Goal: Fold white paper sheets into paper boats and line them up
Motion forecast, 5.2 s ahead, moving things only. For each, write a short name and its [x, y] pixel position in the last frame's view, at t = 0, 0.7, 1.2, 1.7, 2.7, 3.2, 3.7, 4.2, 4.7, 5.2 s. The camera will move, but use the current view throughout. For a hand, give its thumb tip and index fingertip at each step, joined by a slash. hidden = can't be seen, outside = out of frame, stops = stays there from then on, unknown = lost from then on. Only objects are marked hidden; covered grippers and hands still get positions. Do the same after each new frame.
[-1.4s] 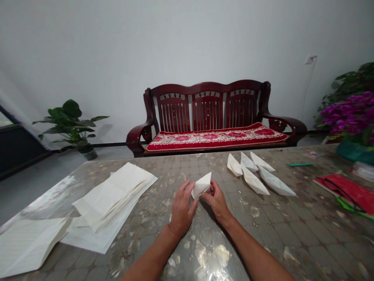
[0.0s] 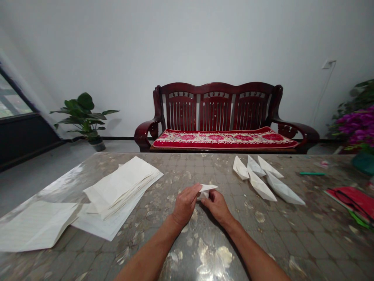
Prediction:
white paper boat: [206, 189] [208, 189] [208, 193] [214, 192] [213, 193] [206, 189] stops
left hand: [195, 194]/[203, 186] [197, 195]/[203, 186] [199, 192]/[202, 188] [204, 202]/[205, 193] [206, 205]/[203, 202] [196, 196]/[199, 198] [194, 197]/[197, 197] [191, 197]/[197, 195] [190, 198]/[196, 194] [190, 199]/[196, 192]
right hand: [200, 199]/[202, 195] [203, 199]/[204, 191] [209, 200]/[204, 189] [214, 196]/[212, 188] [214, 191]/[214, 187] [225, 195]/[217, 181] [222, 197]/[217, 198] [222, 203]/[214, 196] [224, 201]/[216, 192] [224, 199]/[217, 188]

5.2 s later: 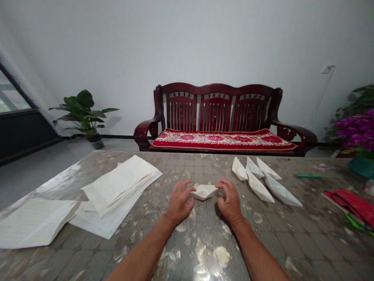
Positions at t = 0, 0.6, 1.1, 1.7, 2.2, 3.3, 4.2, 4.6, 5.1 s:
white paper boat: [204, 192] [205, 193] [204, 193] [206, 197] [227, 188] [295, 190] [299, 194] stops
left hand: [188, 198]/[195, 192] [188, 195]/[192, 193] [189, 195]/[192, 195] [191, 198]/[194, 198] [188, 192]/[189, 181] [187, 192]/[190, 186] [187, 192]/[191, 188] [178, 191]/[185, 182] [136, 178]/[131, 173]
right hand: [223, 199]/[216, 189] [225, 193]/[224, 182] [223, 197]/[220, 184] [226, 209]/[218, 204] [248, 203]/[244, 204] [310, 205]/[305, 201] [333, 211]/[332, 199] [223, 203]/[214, 195] [221, 201]/[214, 199]

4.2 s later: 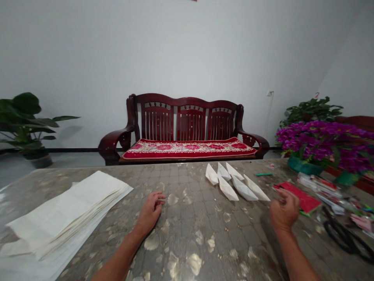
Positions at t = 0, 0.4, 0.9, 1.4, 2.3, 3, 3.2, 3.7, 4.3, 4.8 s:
white lined paper sheet: [69, 208] [69, 208] [67, 203] [70, 203] [69, 201] [168, 206] [168, 208] [171, 206] [170, 204] [171, 201]
left hand: [160, 205]/[165, 199] [151, 205]/[159, 195] [97, 198]/[90, 193] [80, 220]/[89, 202] [66, 217]/[77, 206] [158, 229]/[169, 213] [158, 233]/[169, 214] [144, 225]/[152, 220] [143, 208]/[144, 218] [140, 206]/[145, 206]
right hand: [276, 199]/[275, 190] [196, 210]/[188, 203] [195, 208]/[189, 207] [195, 210]/[188, 209] [195, 210]/[188, 210] [194, 222]/[179, 207] [197, 219]/[184, 206] [198, 213]/[194, 210] [198, 199]/[197, 204] [197, 197]/[198, 203]

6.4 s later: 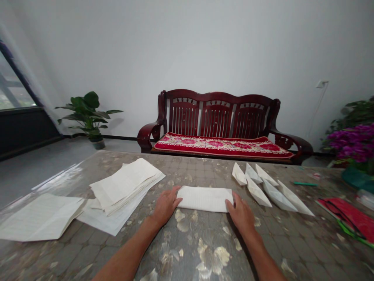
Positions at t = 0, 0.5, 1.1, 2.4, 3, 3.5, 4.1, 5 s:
left hand: [179, 198]/[180, 189] [179, 198]/[179, 189] [187, 202]/[194, 198] [197, 202]/[200, 191] [187, 196]/[188, 186] [180, 194]/[180, 183] [183, 191]/[183, 181] [201, 203]/[200, 189]
right hand: [229, 200]/[232, 192] [230, 206]/[225, 198] [226, 203]/[223, 195] [194, 191]/[194, 182] [209, 194]/[212, 184] [220, 195]/[222, 185] [225, 194]/[225, 186] [218, 200]/[215, 199]

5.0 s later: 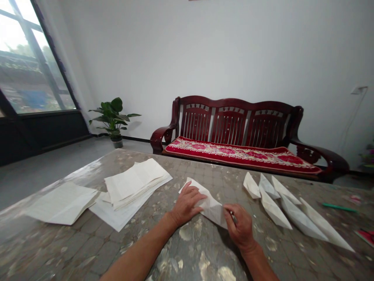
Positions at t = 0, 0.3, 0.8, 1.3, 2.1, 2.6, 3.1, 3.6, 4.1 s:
white lined paper sheet: [207, 203] [205, 201] [211, 207] [207, 198] stops
left hand: [207, 211]/[207, 196] [207, 214]/[210, 199] [195, 204]/[198, 207] [194, 208]/[198, 207] [191, 200]/[191, 187] [191, 200]/[193, 195] [201, 206]/[207, 202] [215, 206]/[211, 193] [213, 203]/[211, 191]
right hand: [226, 211]/[222, 209] [218, 219]/[212, 219] [238, 207]/[232, 193] [227, 213]/[220, 204] [226, 204]/[227, 191] [226, 206]/[222, 200] [224, 208]/[215, 204] [225, 210]/[214, 207] [224, 212]/[214, 204]

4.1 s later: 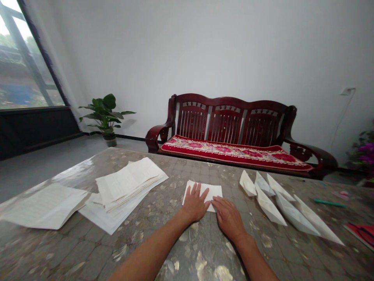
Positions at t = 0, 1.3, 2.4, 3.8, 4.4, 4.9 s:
left hand: [210, 202]/[208, 189] [203, 199]/[204, 187] [196, 187]/[198, 179] [190, 213]/[197, 207] [192, 209]/[196, 208] [195, 202]/[192, 205]
right hand: [221, 210]/[211, 202] [206, 195]/[207, 186] [219, 211]/[206, 198] [211, 200]/[213, 209] [212, 198]/[214, 205] [213, 198]/[214, 203]

